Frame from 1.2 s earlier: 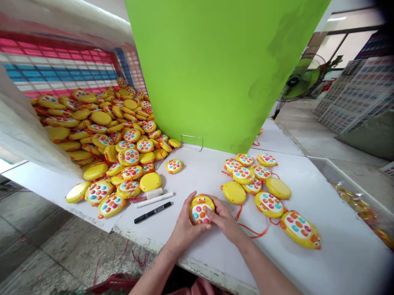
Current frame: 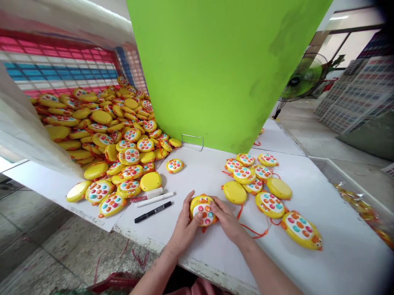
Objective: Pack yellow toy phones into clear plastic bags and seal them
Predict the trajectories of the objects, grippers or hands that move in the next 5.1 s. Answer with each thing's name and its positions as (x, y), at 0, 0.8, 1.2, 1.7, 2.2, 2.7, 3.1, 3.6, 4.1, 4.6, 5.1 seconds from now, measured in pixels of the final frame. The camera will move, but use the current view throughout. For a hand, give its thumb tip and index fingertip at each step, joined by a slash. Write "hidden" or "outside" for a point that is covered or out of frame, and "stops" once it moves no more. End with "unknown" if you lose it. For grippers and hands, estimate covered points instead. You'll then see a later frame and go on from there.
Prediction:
yellow duck toy phone with colorful buttons: (203, 211) (224, 176) stops
yellow duck toy phone with colorful buttons: (175, 166) (175, 166) (190, 173) (207, 203) (206, 204) stops
left hand: (200, 211)/(194, 193) (190, 174)/(189, 164) (194, 179)/(193, 173) (212, 215)/(200, 191) (210, 213)/(199, 189) (198, 202)/(200, 191) (205, 207)/(200, 194) (213, 221)/(200, 191) (209, 217)/(199, 190) stops
right hand: (211, 201)/(204, 196) (217, 197)/(210, 194) (217, 197)/(213, 190) (216, 197)/(210, 191) (215, 199)/(209, 191) (213, 200)/(206, 193) (211, 201)/(204, 194) (212, 200)/(206, 195) (212, 200)/(205, 195) stops

